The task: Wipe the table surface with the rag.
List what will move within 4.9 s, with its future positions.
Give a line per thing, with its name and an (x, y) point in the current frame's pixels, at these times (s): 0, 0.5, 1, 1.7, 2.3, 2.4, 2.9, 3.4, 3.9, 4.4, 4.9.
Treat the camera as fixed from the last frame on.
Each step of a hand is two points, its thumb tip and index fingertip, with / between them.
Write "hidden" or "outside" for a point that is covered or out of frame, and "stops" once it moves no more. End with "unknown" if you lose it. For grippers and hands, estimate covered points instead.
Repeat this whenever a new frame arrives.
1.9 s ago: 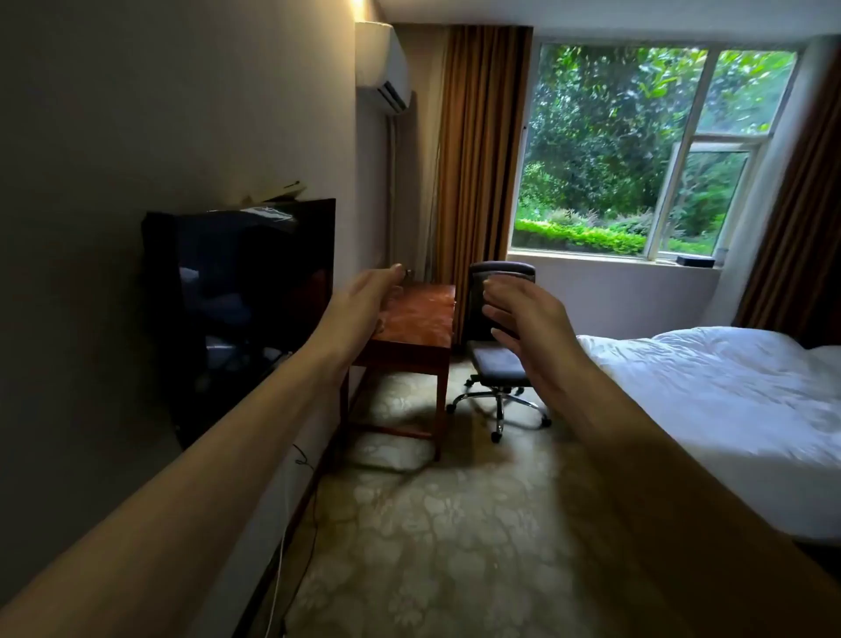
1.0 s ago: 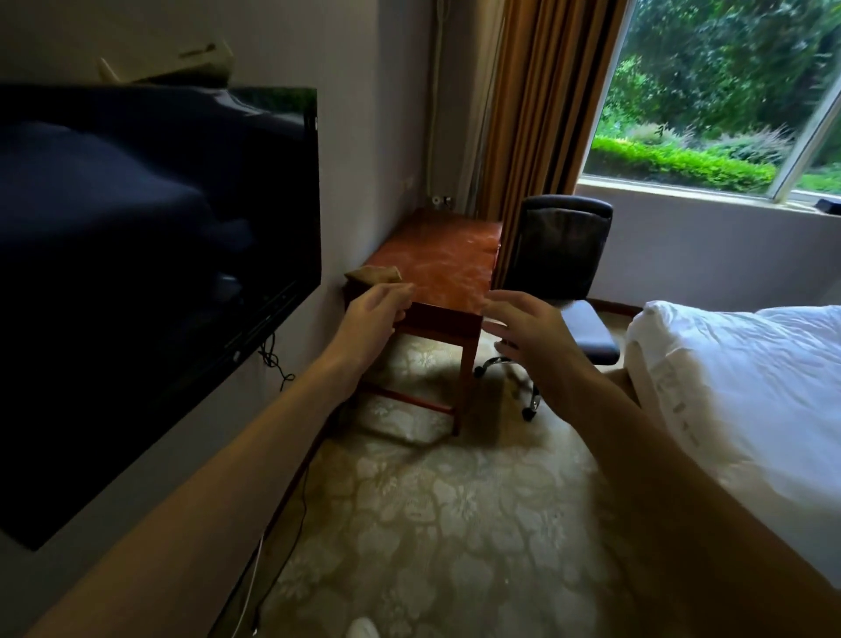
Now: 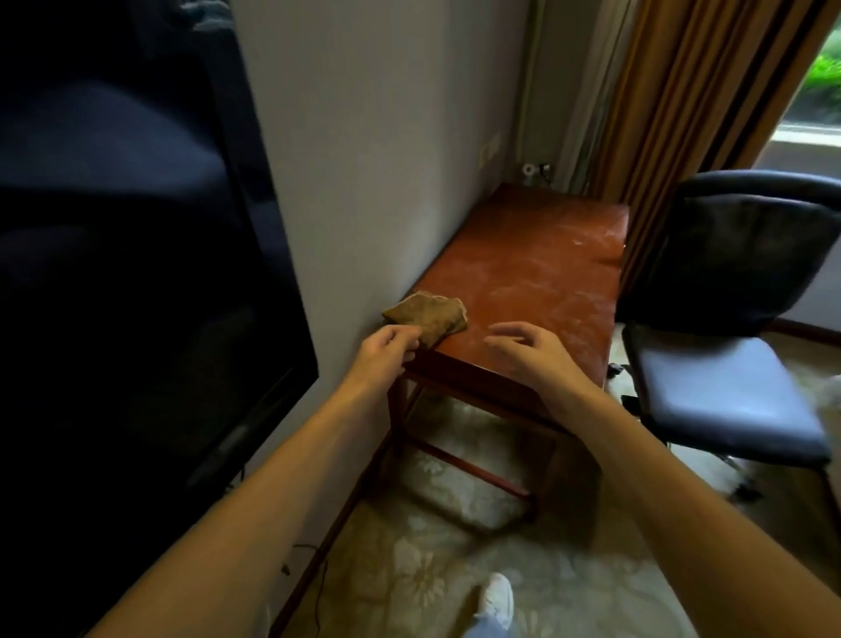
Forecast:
brown folded rag: (428, 314) (428, 314) (432, 314) (423, 320) (437, 307) (438, 300) (455, 296) (464, 323) (421, 332) (424, 338) (423, 347)
left hand: (416, 328)/(423, 336) (437, 270)/(440, 276) (433, 288)/(422, 291) (440, 340)/(428, 320) (429, 285)/(429, 278) (434, 271)/(432, 265) (463, 251)/(465, 242) (459, 291)/(455, 294) (415, 299)/(400, 303) (399, 305)/(397, 292) (410, 317)/(409, 302)
right hand: (483, 334)/(483, 328) (488, 262)/(487, 259) (464, 268)/(469, 266) (458, 291)/(462, 289) (455, 287)/(461, 278) (456, 285)/(462, 271) (471, 272)/(471, 265) (469, 288)/(474, 284) (441, 289)/(448, 284) (406, 313)/(409, 296) (407, 326)/(414, 308)

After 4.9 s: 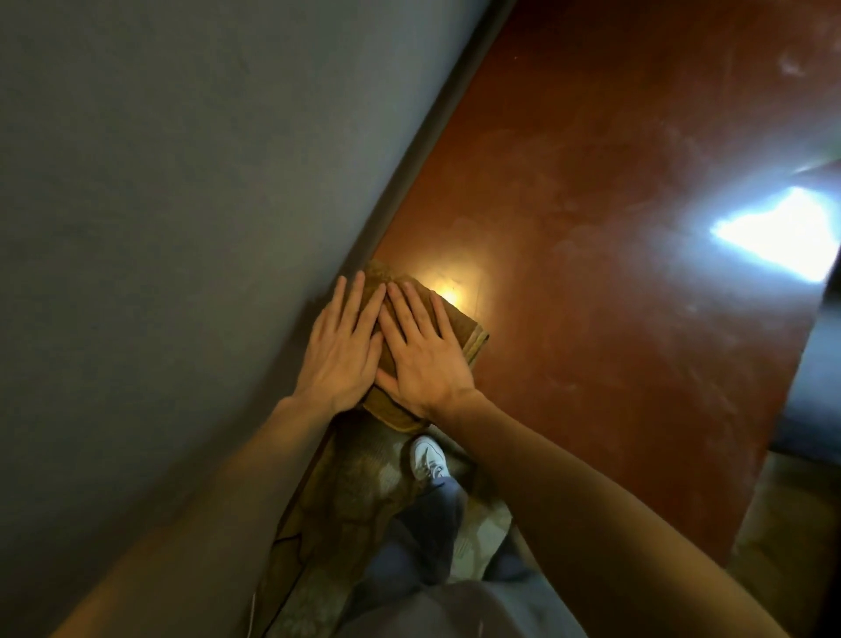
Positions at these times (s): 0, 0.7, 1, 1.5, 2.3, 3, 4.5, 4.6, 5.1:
brown folded rag: (406, 345) (470, 384) (561, 430) (694, 511) (716, 505) (731, 399) (831, 144) (836, 138) (839, 133)
left hand: (375, 330)/(374, 284) (443, 369)/(433, 320) (536, 415)/(529, 363) (683, 495)/(676, 437) (707, 494)/(724, 443) (723, 385)/(740, 335) (824, 134)/outside (829, 125)/outside (840, 115)/outside
right hand: (368, 360)/(385, 298) (435, 398)/(449, 335) (524, 444)/(540, 381) (664, 522)/(679, 457) (692, 526)/(719, 466) (709, 414)/(739, 359) (809, 159)/outside (814, 150)/outside (818, 141)/outside

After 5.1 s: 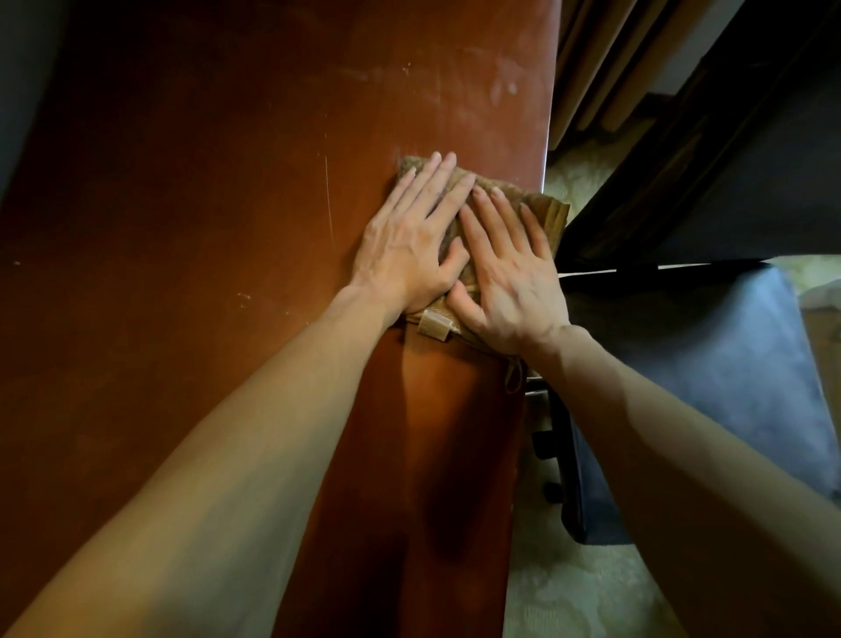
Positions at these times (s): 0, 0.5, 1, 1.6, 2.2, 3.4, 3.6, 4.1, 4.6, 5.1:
brown folded rag: (473, 251) (467, 287) (439, 426) outside outside outside (220, 612) (266, 438) (312, 279) (330, 208)
left hand: (460, 233)/(462, 168) (453, 267)/(457, 211) (420, 414)/(421, 351) outside/(366, 569) outside outside/(155, 612) (182, 602)/(182, 526) (233, 422)/(230, 356) (283, 259)/(280, 202) (301, 188)/(296, 135)
right hand: (449, 271)/(473, 199) (445, 304)/(464, 236) (411, 461)/(436, 380) outside/(381, 599) outside outside/(202, 633) (207, 629)/(223, 555) (256, 448)/(269, 382) (304, 283)/(316, 226) (319, 212)/(327, 156)

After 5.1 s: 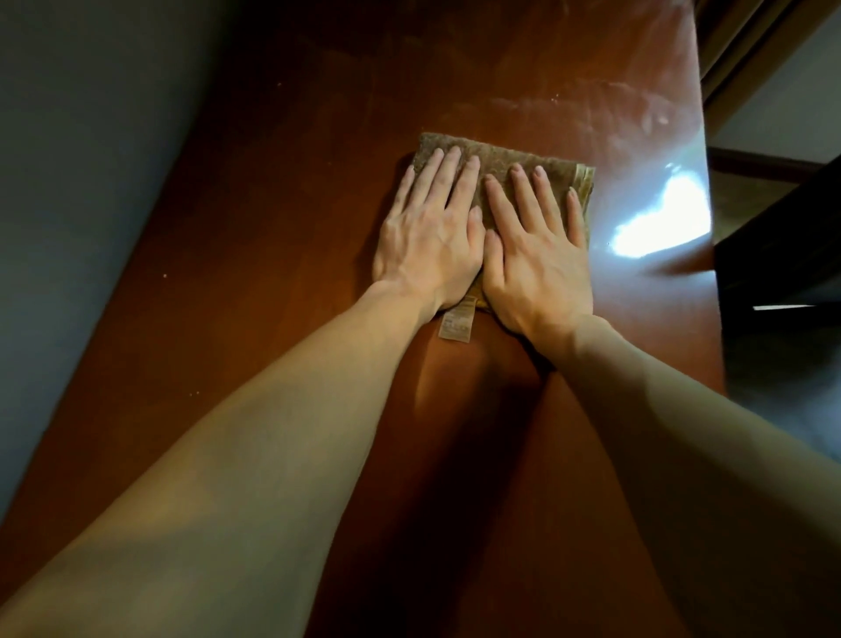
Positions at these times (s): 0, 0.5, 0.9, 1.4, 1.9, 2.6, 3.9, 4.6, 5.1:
brown folded rag: (497, 226) (488, 315) (449, 558) outside outside outside (322, 224) (334, 168) (323, 253)
left hand: (472, 205)/(466, 152) (460, 299)/(449, 237) (416, 550)/(405, 463) outside outside outside (289, 201)/(287, 151) (301, 142)/(300, 95) (284, 237)/(271, 180)
right hand: (492, 229)/(498, 174) (477, 330)/(487, 263) (437, 589)/(453, 496) outside outside outside (316, 225)/(327, 171) (320, 162)/(334, 118) (300, 255)/(311, 199)

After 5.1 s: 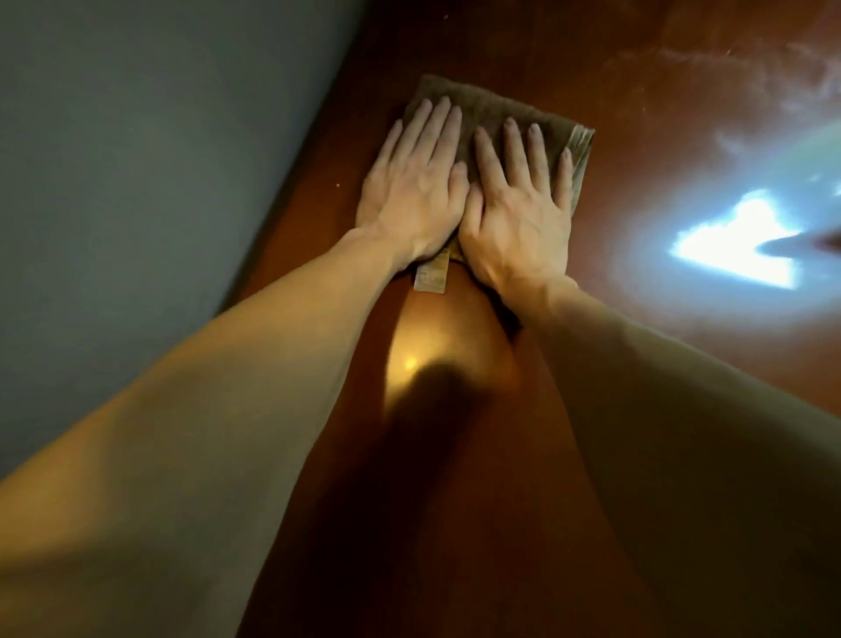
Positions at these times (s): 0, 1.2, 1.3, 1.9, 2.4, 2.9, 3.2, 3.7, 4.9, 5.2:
brown folded rag: (488, 180) outside outside (229, 602) (292, 397) (375, 208) (403, 147) (428, 88) (457, 409) (467, 604)
left hand: (458, 160)/(450, 104) outside/(230, 556) outside/(203, 576) (185, 606)/(177, 514) (255, 389)/(249, 316) (343, 189)/(343, 133) (377, 128)/(379, 76) (403, 70)/(406, 21) (427, 397)/(423, 323) (429, 604)/(421, 505)
right hand: (474, 177)/(486, 126) outside/(285, 587) outside/(256, 605) (208, 636)/(218, 545) (274, 412)/(284, 341) (361, 209)/(374, 154) (390, 149)/(405, 96) (415, 90)/(432, 40) (444, 419)/(466, 354) (452, 627)/(476, 538)

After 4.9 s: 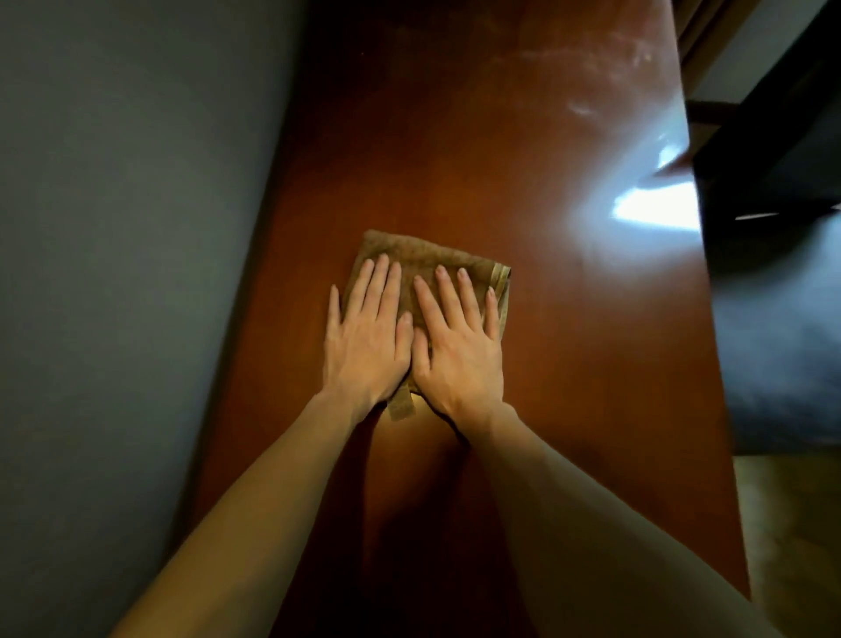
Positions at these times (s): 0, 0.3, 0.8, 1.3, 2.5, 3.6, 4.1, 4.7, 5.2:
brown folded rag: (426, 318) (457, 436) (502, 595) outside (623, 476) (639, 239) (631, 191) (627, 170) (622, 142)
left hand: (403, 312)/(390, 267) (432, 440)/(414, 383) (481, 617)/(455, 538) outside/(530, 602) (610, 456)/(579, 392) (627, 224)/(607, 179) (621, 169)/(600, 129) (619, 151)/(600, 109) (617, 124)/(598, 83)
right hand: (418, 325)/(424, 280) (450, 449)/(455, 394) (497, 616)/(498, 544) outside/(574, 606) (636, 459)/(644, 408) (648, 225)/(656, 188) (639, 174)/(646, 140) (640, 154)/(649, 123) (640, 123)/(646, 94)

